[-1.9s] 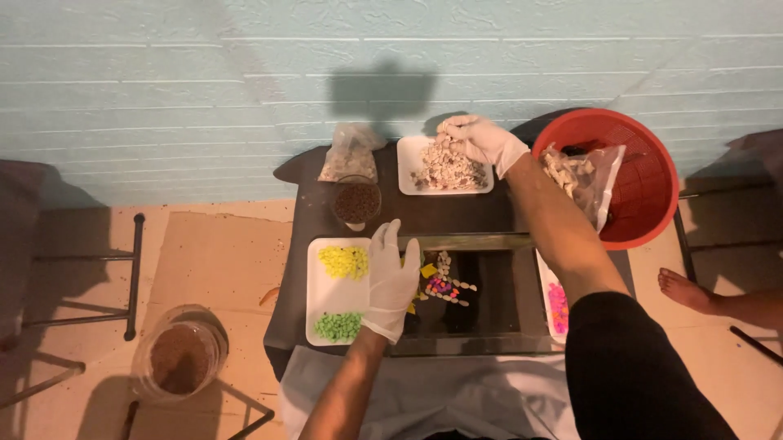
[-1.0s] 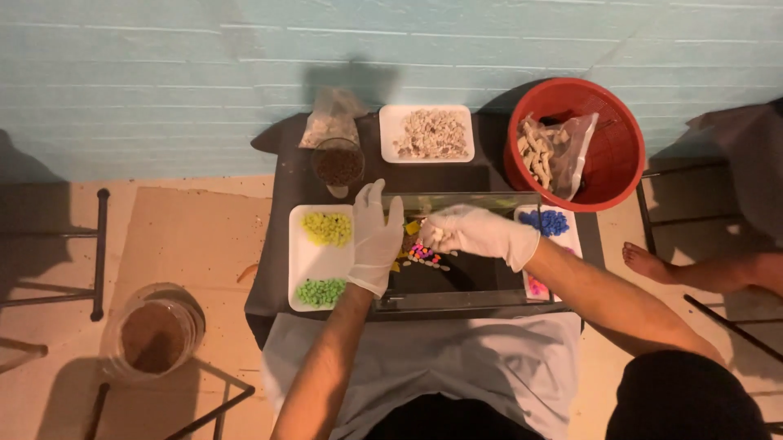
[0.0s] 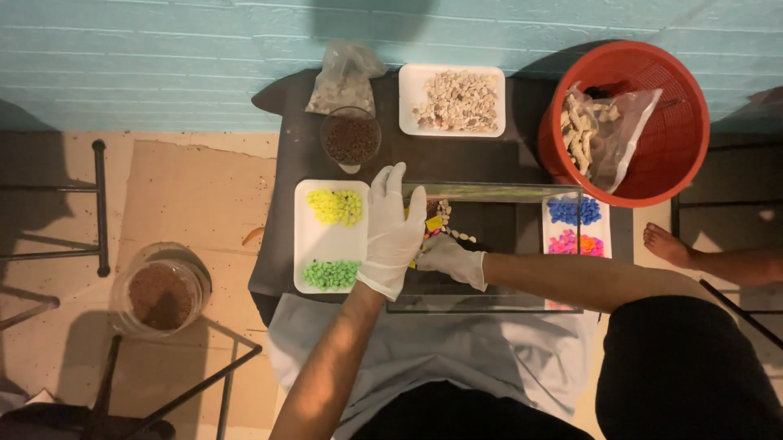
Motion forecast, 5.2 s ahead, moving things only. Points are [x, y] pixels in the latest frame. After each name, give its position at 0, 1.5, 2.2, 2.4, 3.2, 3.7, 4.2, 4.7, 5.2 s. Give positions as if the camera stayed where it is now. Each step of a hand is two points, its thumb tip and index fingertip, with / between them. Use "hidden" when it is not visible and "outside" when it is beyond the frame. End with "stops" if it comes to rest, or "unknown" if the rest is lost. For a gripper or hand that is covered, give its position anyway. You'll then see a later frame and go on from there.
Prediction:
right hand: [412, 265]/[415, 259] [437, 270]/[438, 272] [419, 268]/[423, 268] [421, 270]/[420, 268] [408, 270]/[406, 264] [401, 270]/[405, 262] [413, 268]/[418, 263] [435, 263]/[426, 261] [450, 261]/[426, 252]

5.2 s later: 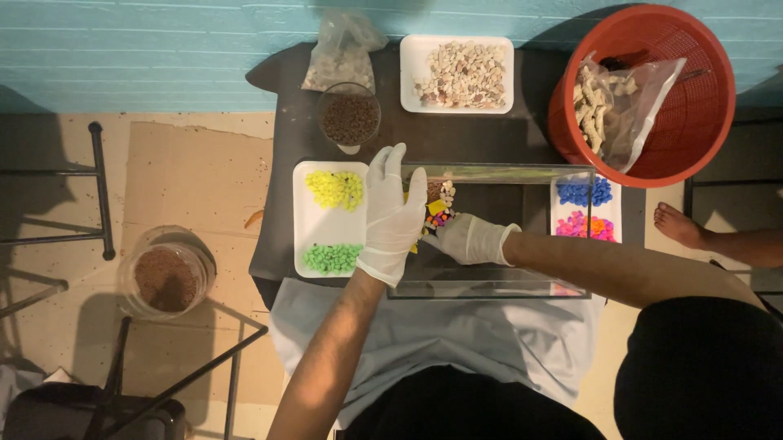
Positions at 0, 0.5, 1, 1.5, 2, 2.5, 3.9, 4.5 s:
right hand: [453, 246]/[428, 236] [456, 246]/[429, 236] [454, 249]/[426, 242] [440, 251]/[424, 247] [446, 242]/[428, 234] [441, 235]/[435, 234] [437, 249]/[422, 244] [432, 253]/[417, 250]

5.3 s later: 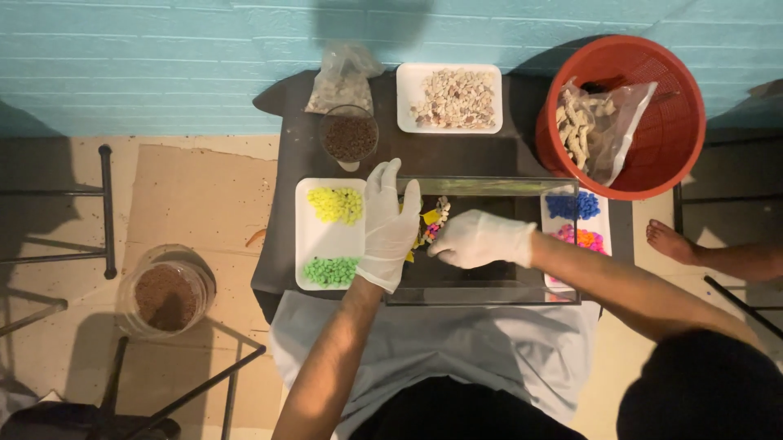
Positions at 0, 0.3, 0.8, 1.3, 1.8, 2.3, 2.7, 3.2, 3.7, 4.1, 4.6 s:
small bunch of pale pebbles: hidden hidden hidden hidden hidden [498, 70] [529, 48] [497, 125] [441, 246] hidden hidden
right hand: [439, 254]/[430, 258] [487, 165]/[473, 154] [477, 106]/[471, 82] [468, 113]/[472, 108] [470, 107]/[481, 100] [489, 69]/[492, 60] [529, 22]/[523, 20] [498, 123]/[488, 113] [437, 257]/[431, 260] [423, 253]/[417, 252] [417, 270]/[406, 269]

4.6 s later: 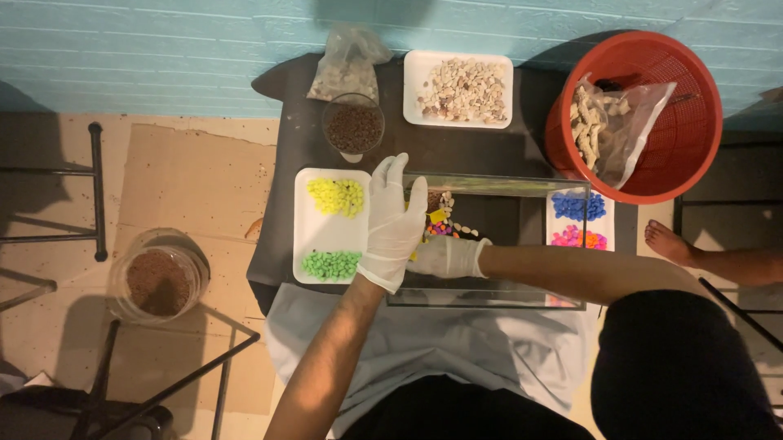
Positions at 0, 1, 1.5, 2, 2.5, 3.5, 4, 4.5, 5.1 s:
right hand: [416, 267]/[405, 266] [446, 260]/[427, 249] [446, 258]/[428, 243] [447, 257]/[426, 245] [437, 266]/[434, 266] [424, 264]/[432, 268] [411, 265]/[421, 266] [419, 263]/[423, 266] [435, 255]/[442, 252]

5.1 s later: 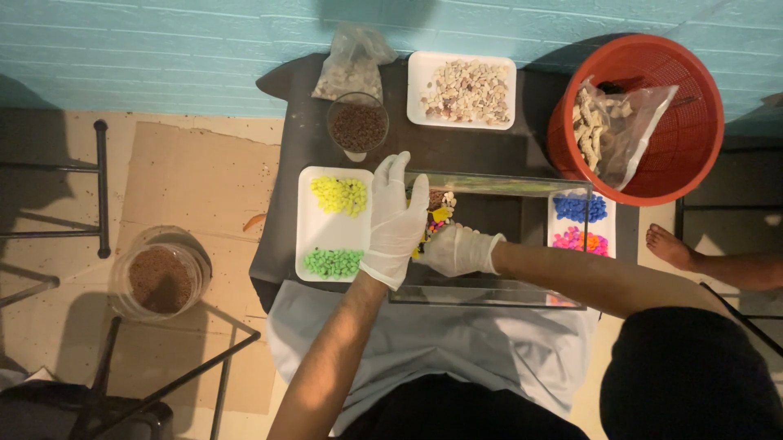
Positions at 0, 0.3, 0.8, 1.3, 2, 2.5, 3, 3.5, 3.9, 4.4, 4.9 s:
right hand: [436, 254]/[443, 252] [462, 238]/[470, 238] [476, 263]/[453, 262] [459, 265]/[437, 261] [450, 260]/[436, 250] [446, 266]/[424, 259] [480, 225]/[484, 223] [471, 229]/[483, 227] [469, 231]/[473, 213] [473, 226]/[478, 232] [476, 226]/[478, 234]

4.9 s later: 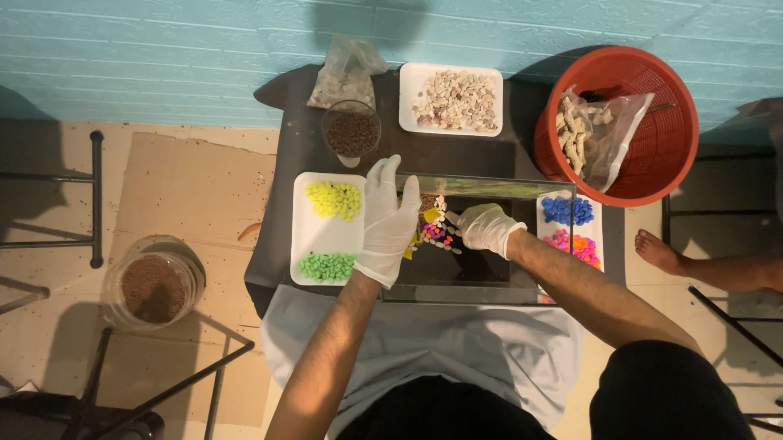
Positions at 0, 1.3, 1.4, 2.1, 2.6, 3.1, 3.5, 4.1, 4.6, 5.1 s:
small bunch of pale pebbles: hidden hidden hidden hidden hidden hidden hidden [477, 67] [485, 188] [488, 236]
right hand: [466, 228]/[469, 237] [466, 228]/[470, 227] [468, 231]/[473, 225] [516, 188]/[502, 170] [476, 81]/[477, 82] [459, 82]/[464, 75] [463, 84]/[461, 78] [472, 82]/[471, 70] [486, 201]/[482, 193] [483, 238]/[480, 243]

